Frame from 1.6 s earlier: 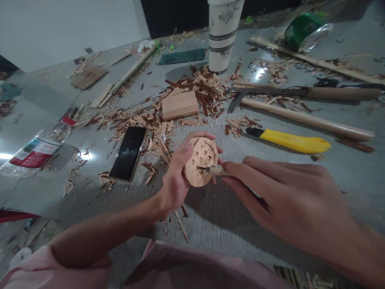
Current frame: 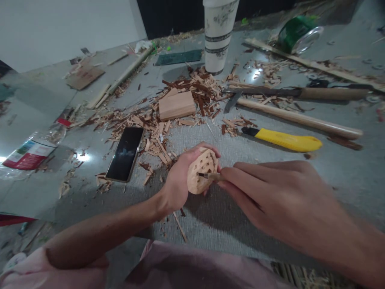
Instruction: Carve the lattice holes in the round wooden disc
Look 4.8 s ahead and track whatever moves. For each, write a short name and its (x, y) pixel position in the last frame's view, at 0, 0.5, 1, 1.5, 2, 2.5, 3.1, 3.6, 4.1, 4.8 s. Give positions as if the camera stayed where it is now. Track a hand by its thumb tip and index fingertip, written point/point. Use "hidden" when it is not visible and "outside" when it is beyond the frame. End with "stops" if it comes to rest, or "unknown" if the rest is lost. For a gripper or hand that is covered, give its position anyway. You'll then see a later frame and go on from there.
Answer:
round carved wooden disc: (202, 171) (201, 171) (202, 173) (203, 173) (204, 172) (204, 170) (205, 174) (200, 169) (205, 171) (207, 180)
small wooden-handled carving chisel: (223, 177) (223, 179) (224, 179) (225, 180) (235, 171) (229, 179) (228, 181) (221, 179) (225, 181) (230, 183)
left hand: (205, 145)/(218, 158) (202, 146)/(218, 159) (204, 146)/(225, 163) (204, 146)/(225, 162) (198, 143)/(228, 159) (202, 143)/(225, 157) (206, 147)/(225, 162) (197, 142)/(221, 154) (197, 143)/(228, 155) (208, 152)/(233, 169)
right hand: (226, 182)/(232, 191) (220, 181)/(232, 197) (225, 181)/(232, 191) (220, 180)/(234, 198) (225, 170)/(238, 192) (230, 184)/(236, 196) (226, 182)/(239, 198) (216, 176)/(226, 204) unknown

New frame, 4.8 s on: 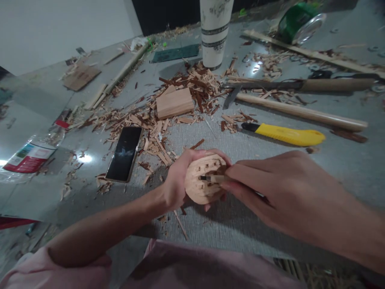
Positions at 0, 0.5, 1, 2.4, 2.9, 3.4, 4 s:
round carved wooden disc: (206, 179) (205, 180) (205, 173) (201, 171) stops
small wooden-handled carving chisel: (230, 181) (229, 182) (237, 171) (239, 171) (236, 173) (235, 166) (232, 169)
left hand: (206, 150)/(232, 167) (209, 149)/(232, 166) (204, 143)/(230, 160) (195, 138)/(229, 155) (189, 138)/(225, 151) (189, 137)/(224, 146) (194, 139)/(226, 147)
right hand: (228, 183)/(239, 194) (223, 183)/(230, 199) (231, 172)/(237, 181) (230, 176)/(251, 197) (230, 174)/(227, 181) (235, 171)/(236, 178) (235, 173)/(237, 180)

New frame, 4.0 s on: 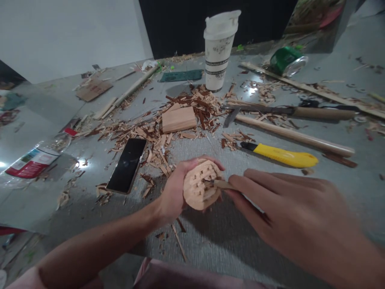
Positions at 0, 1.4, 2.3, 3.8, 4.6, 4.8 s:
round carved wooden disc: (203, 185) (205, 189) (204, 190) (197, 175) (203, 175) (203, 176)
small wooden-handled carving chisel: (232, 186) (237, 183) (235, 187) (242, 186) (253, 167) (246, 173)
left hand: (198, 156)/(226, 165) (205, 160)/(228, 175) (204, 163)/(230, 175) (197, 153)/(220, 159) (191, 147)/(219, 155) (195, 150)/(222, 159)
right hand: (235, 191)/(237, 198) (236, 186)/(240, 195) (226, 187)/(242, 207) (238, 186)/(243, 197) (244, 166)/(246, 180) (240, 174)/(245, 186)

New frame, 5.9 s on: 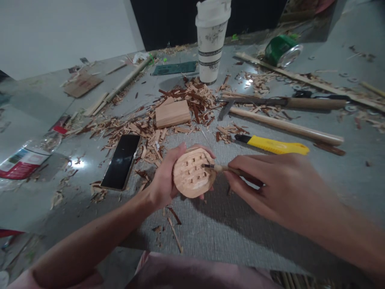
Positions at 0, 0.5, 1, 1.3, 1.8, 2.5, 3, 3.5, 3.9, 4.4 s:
round carved wooden disc: (194, 172) (197, 178) (191, 180) (191, 177) (192, 177) (190, 183) (190, 184) (188, 185) (188, 184) (190, 181)
small wooden-handled carving chisel: (231, 170) (228, 178) (228, 179) (230, 174) (230, 175) (227, 182) (227, 182) (228, 182) (228, 182) (227, 178)
left hand: (190, 142)/(213, 158) (202, 148)/(214, 165) (193, 148)/(215, 170) (189, 144)/(213, 167) (191, 144)/(213, 167) (197, 151)/(213, 171) (196, 149)/(213, 175) (193, 148)/(215, 175) (193, 147)/(215, 174) (195, 152)/(217, 170)
right hand: (230, 174)/(238, 183) (229, 182)/(238, 192) (222, 177)/(242, 197) (225, 173)/(243, 191) (227, 176)/(242, 192) (225, 183)/(240, 198) (224, 183)/(244, 201) (219, 185)/(237, 199) (220, 183)/(244, 201) (218, 177)/(244, 198)

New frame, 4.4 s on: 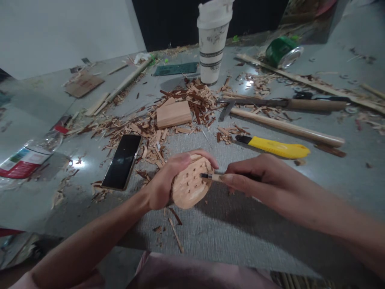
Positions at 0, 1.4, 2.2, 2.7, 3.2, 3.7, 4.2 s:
round carved wooden disc: (192, 181) (192, 173) (192, 177) (194, 178) (189, 158) (187, 153) (188, 153)
small wooden-handled carving chisel: (229, 178) (223, 177) (223, 188) (226, 174) (227, 173) (232, 164) (233, 165)
left hand: (197, 153)/(218, 170) (193, 146)/(215, 159) (191, 146)/(223, 163) (194, 149)/(221, 164) (178, 137)/(209, 132) (194, 146)/(197, 131) (201, 159)/(197, 133)
right hand: (219, 177)/(245, 198) (221, 181)/(225, 188) (215, 186)/(235, 205) (219, 176)/(233, 189) (223, 176)/(230, 183) (227, 166)/(238, 175) (229, 166)/(240, 175)

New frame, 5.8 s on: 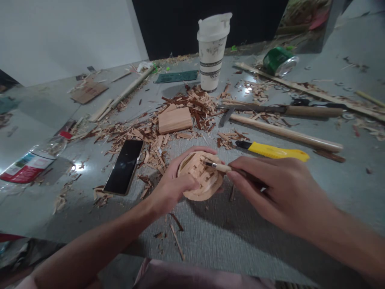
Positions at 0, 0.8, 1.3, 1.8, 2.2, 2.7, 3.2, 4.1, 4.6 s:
round carved wooden disc: (200, 175) (189, 160) (198, 166) (197, 168) (192, 163) (197, 175) (196, 175) stops
small wooden-handled carving chisel: (232, 171) (237, 160) (234, 178) stops
yellow utility knife: hidden hidden (257, 151) (267, 143) (252, 165) (248, 185) (242, 190) (242, 179) (245, 181)
left hand: (203, 190)/(215, 154) (181, 145)/(204, 142) (209, 180)/(208, 146) (203, 181)/(211, 151) (209, 177)/(201, 146) (221, 195)/(209, 161) (219, 193)/(208, 164) (216, 186)/(206, 168) (220, 196)/(205, 165)
right hand: (229, 176)/(236, 185) (234, 164)/(240, 171) (239, 152)/(241, 152) (251, 143)/(249, 139) (235, 167)/(229, 158) (226, 189)/(228, 182) (223, 192)/(225, 188) (229, 177)/(229, 173) (230, 185)/(228, 180)

